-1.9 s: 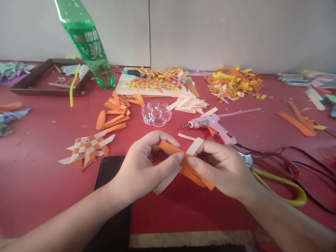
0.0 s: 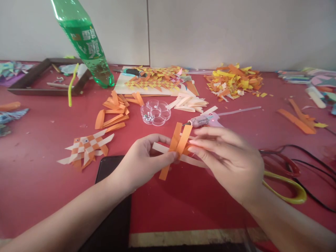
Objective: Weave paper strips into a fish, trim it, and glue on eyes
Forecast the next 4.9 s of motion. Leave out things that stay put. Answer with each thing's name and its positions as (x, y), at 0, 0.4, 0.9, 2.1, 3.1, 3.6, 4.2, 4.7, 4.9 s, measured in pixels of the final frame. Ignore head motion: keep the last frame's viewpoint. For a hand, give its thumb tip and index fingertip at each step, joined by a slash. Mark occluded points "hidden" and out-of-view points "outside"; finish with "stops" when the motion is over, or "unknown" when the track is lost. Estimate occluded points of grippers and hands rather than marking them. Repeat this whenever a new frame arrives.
woven bunch of orange and cream paper strips: (177, 150) (177, 148) (176, 145) (180, 148) (184, 149) (183, 152) (182, 153) (178, 147) (164, 134)
left hand: (182, 155)/(174, 147) (181, 148)/(176, 141) (178, 146)/(180, 144) (184, 156)/(177, 132) (183, 153)/(169, 132) (187, 158)/(177, 133) (186, 160)/(178, 138) (182, 154)/(174, 134) (169, 136)/(160, 127)
right hand: (196, 146)/(191, 145) (196, 152)/(199, 143) (190, 161)/(183, 166) (189, 150)/(185, 148) (186, 156)/(190, 166) (185, 157)/(193, 168) (184, 157)/(174, 154) (187, 153)/(187, 156) (190, 150)/(190, 151)

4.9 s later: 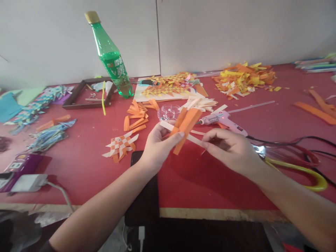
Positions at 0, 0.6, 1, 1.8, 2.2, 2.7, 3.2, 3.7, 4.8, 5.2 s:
woven bunch of orange and cream paper strips: (181, 130) (173, 125) (176, 126) (192, 140) (194, 143) (190, 151) (187, 156) stops
cream paper strip: (198, 133) (199, 140) (235, 145) (212, 158) (208, 158) (196, 158) (201, 168) (194, 156) (198, 168) (198, 167)
left hand: (185, 132)/(177, 126) (177, 125)/(171, 122) (179, 127)/(175, 125) (195, 145)/(190, 137) (195, 143)/(191, 139) (188, 143)/(185, 139) (189, 154)/(189, 142) (186, 169)/(192, 163) (184, 170)/(191, 161) (184, 169)/(189, 163)
right hand: (203, 143)/(203, 145) (207, 141)/(207, 141) (228, 130)/(226, 128) (197, 141)/(205, 137) (198, 142)/(205, 119) (197, 145)/(201, 124) (197, 164)/(192, 162) (196, 163)/(188, 159) (197, 161)/(187, 152) (197, 162)/(190, 158)

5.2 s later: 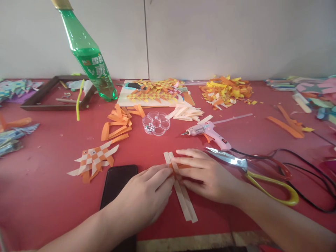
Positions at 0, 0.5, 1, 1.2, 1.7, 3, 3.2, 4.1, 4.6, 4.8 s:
pink hot glue gun: (207, 130) (207, 130) (207, 130) (207, 130) (207, 130) (207, 130) (207, 130) (213, 147) (218, 160) (210, 157)
right hand: (183, 179)/(175, 174) (183, 177)/(174, 173) (183, 176)/(173, 170) (183, 176)/(173, 170) (182, 175)/(172, 170) (199, 154)/(193, 154) (198, 153)/(192, 153) unknown

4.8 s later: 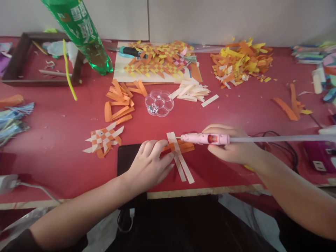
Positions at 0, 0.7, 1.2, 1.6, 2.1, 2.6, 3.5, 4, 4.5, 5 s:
pink hot glue gun: (209, 139) (209, 119) (210, 118) (210, 118) (210, 118) (210, 118) (208, 117) (225, 130) (204, 137) (200, 137)
right hand: (212, 142)/(205, 142) (223, 121)/(209, 111) (186, 147)/(178, 143) (186, 148)/(178, 143) (185, 150)/(176, 146) (185, 150)/(177, 147) (226, 121)/(214, 111) (221, 138)/(215, 137) (209, 139)/(215, 142) (207, 138)/(211, 144)

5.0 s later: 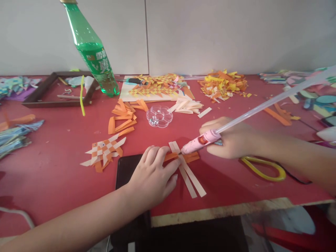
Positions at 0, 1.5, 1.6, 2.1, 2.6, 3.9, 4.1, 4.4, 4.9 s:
cream paper strip: (188, 169) (187, 168) (187, 169) (188, 169) (192, 176) (184, 159) stops
pink hot glue gun: (203, 141) (211, 123) (213, 117) (205, 120) stops
left hand: (175, 172)/(180, 159) (175, 173)/(181, 160) (174, 172)/(180, 159) (174, 172)/(179, 159) (174, 172)/(178, 159) (175, 172)/(176, 167) (175, 173)/(177, 168) (176, 173)/(180, 164) (176, 173)/(180, 164)
right hand: (210, 142)/(215, 147) (219, 130)/(212, 131) (218, 126)/(216, 121) (209, 127)/(220, 132) (182, 157)/(167, 153) (186, 148)/(180, 144) (186, 148)/(179, 144) (185, 149)/(180, 145) (189, 154)/(181, 153)

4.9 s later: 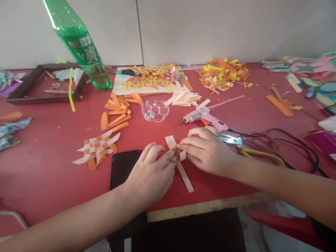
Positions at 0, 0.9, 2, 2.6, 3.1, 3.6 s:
cream paper strip: (182, 155) (183, 164) stops
pink hot glue gun: (203, 114) (203, 114) (203, 115) (208, 129) (216, 147) (209, 146)
right hand: (185, 149)/(178, 148) (201, 170)/(185, 171) (214, 126)/(216, 124) unknown

